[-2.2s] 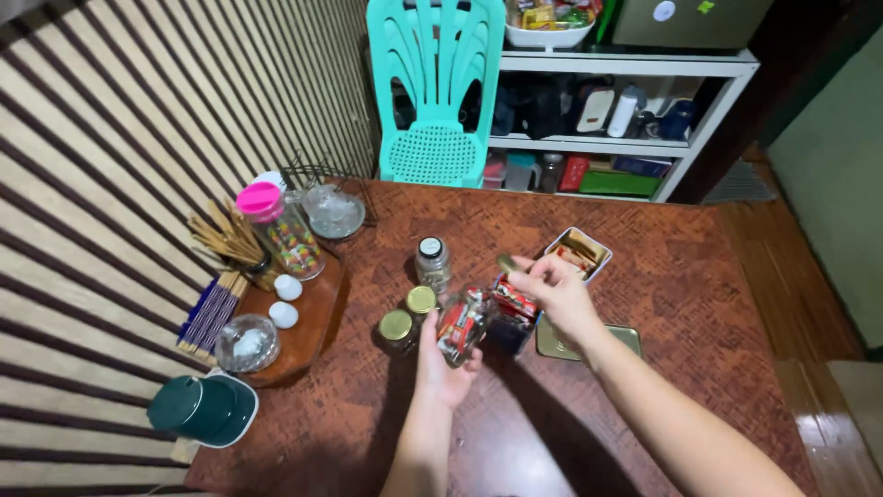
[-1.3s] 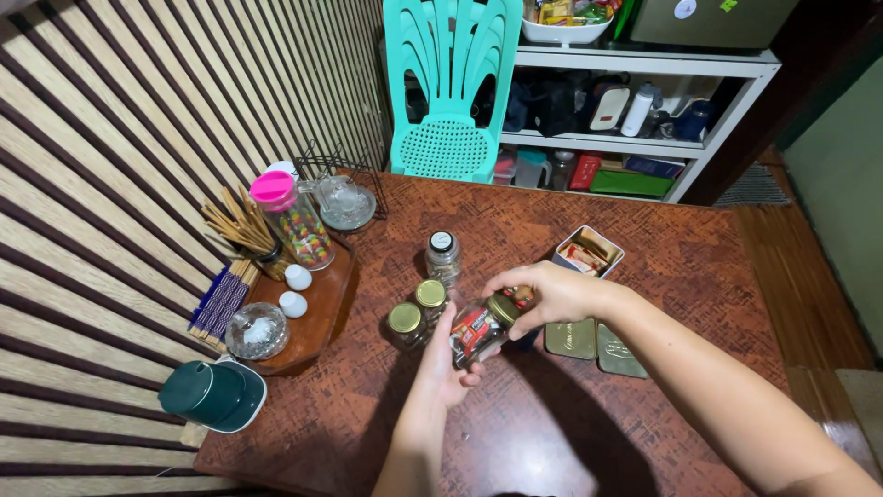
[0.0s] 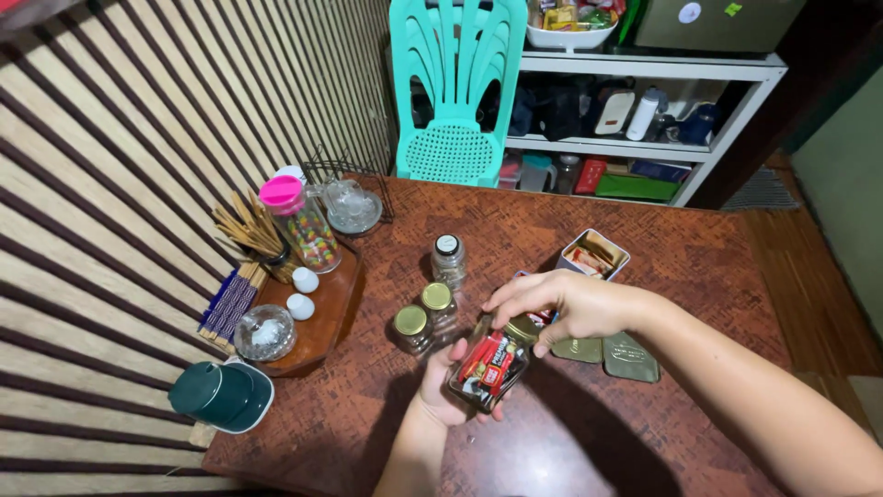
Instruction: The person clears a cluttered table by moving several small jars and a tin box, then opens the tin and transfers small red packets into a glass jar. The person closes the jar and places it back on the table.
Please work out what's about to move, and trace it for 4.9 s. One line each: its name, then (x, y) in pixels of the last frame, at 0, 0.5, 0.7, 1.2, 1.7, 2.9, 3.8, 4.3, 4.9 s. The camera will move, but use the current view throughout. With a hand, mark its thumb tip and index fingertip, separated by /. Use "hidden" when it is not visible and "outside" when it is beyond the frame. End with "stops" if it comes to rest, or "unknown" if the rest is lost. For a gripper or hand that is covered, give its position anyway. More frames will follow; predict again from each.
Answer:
glass jar filled with red packets: (491, 366) (498, 320) (499, 317) (506, 326) (496, 321) (473, 307) hidden hidden hidden
gold jar lid: (521, 329) (509, 286) (508, 282) hidden hidden (474, 293) hidden hidden hidden
clear glass jar: (441, 311) (441, 311) (441, 311) (441, 311) (441, 311) (441, 311) (432, 301) (438, 312) (474, 316)
gold jar lid with white inside: (436, 295) (436, 295) (436, 295) (436, 295) (436, 295) (436, 295) (427, 290) (430, 297) (468, 283)
left hand: (457, 338)/(509, 353) (509, 342)/(480, 299) (521, 336)/(486, 301) (518, 327)/(502, 311) (525, 337)/(474, 310) (443, 349)/(414, 306) (431, 343)/(413, 310) (406, 345)/(403, 305) (499, 340)/(471, 295)
right hand: (538, 359)/(491, 328) (506, 269)/(486, 251) (503, 266)/(483, 268) (501, 273)/(487, 281) (487, 277)/(479, 286) (479, 308)/(463, 272) (454, 306)/(438, 280) (446, 319)/(430, 284) (461, 293)/(467, 286)

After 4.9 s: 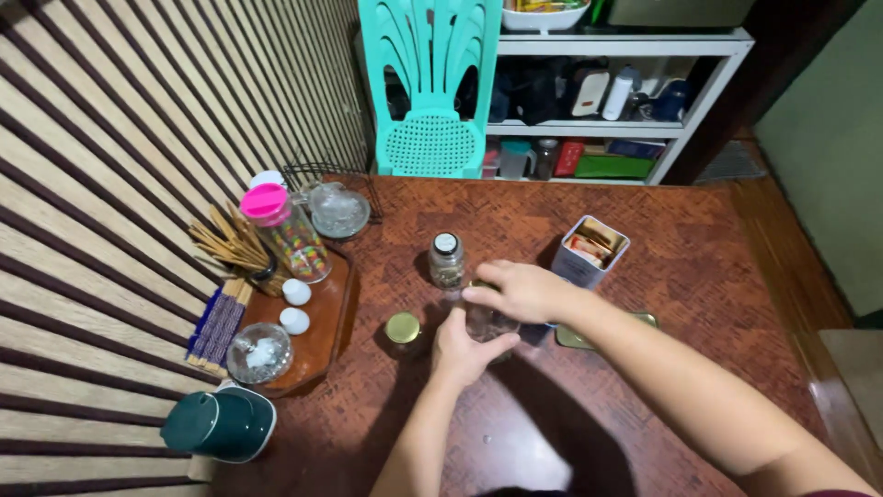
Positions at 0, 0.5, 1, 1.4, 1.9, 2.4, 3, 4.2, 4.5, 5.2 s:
clear glass jar: (487, 319) (525, 358) (523, 353) (501, 337) (515, 332) (513, 321) (512, 319) (526, 337) (530, 342) (533, 337)
gold jar lid with white inside: (483, 289) (528, 316) (541, 286) (581, 349) (562, 368) stops
red and white creamer packet: hidden hidden hidden hidden hidden hidden hidden (560, 287) (562, 283) (551, 308)
left hand: (513, 340)/(478, 296) (538, 373)/(527, 325) (534, 375)/(533, 323) (523, 364)/(491, 319) (539, 359)/(506, 315) (536, 344)/(505, 304) (531, 338)/(501, 296) (535, 361)/(522, 304) (541, 370)/(528, 312) (540, 369)/(521, 315)
right hand: (471, 296)/(475, 287) (503, 319)/(503, 315) (530, 266)/(504, 269) (572, 321)/(566, 341) (557, 353)/(568, 355) (590, 245)/(592, 242) (595, 241)/(594, 235) (575, 284)/(571, 277) (577, 283)/(578, 273) (557, 315)/(553, 310)

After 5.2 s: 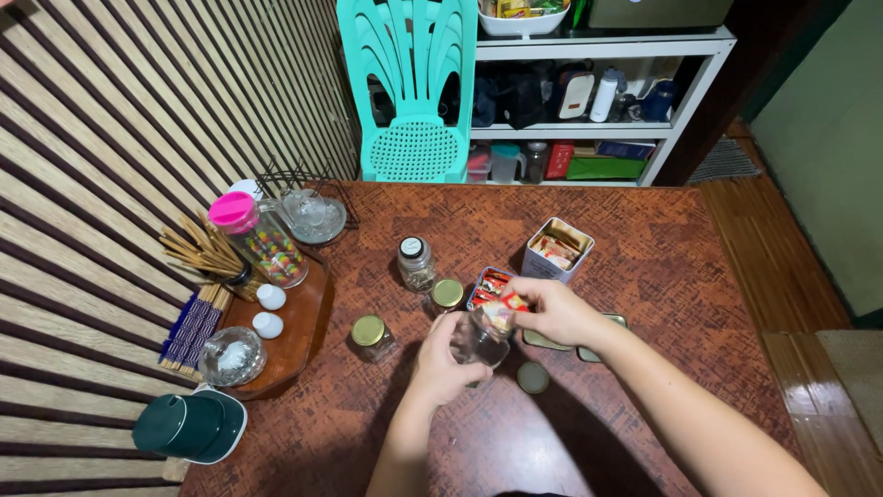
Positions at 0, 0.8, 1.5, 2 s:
red and white creamer packet: (502, 312) (484, 351) (479, 334) (480, 332)
left hand: (487, 372)/(472, 319) (485, 381)/(479, 313) (454, 323)/(449, 296) (458, 321)/(453, 296)
right hand: (507, 319)/(505, 313) (512, 367)/(479, 352) (509, 356)/(477, 341) (512, 358)/(470, 331)

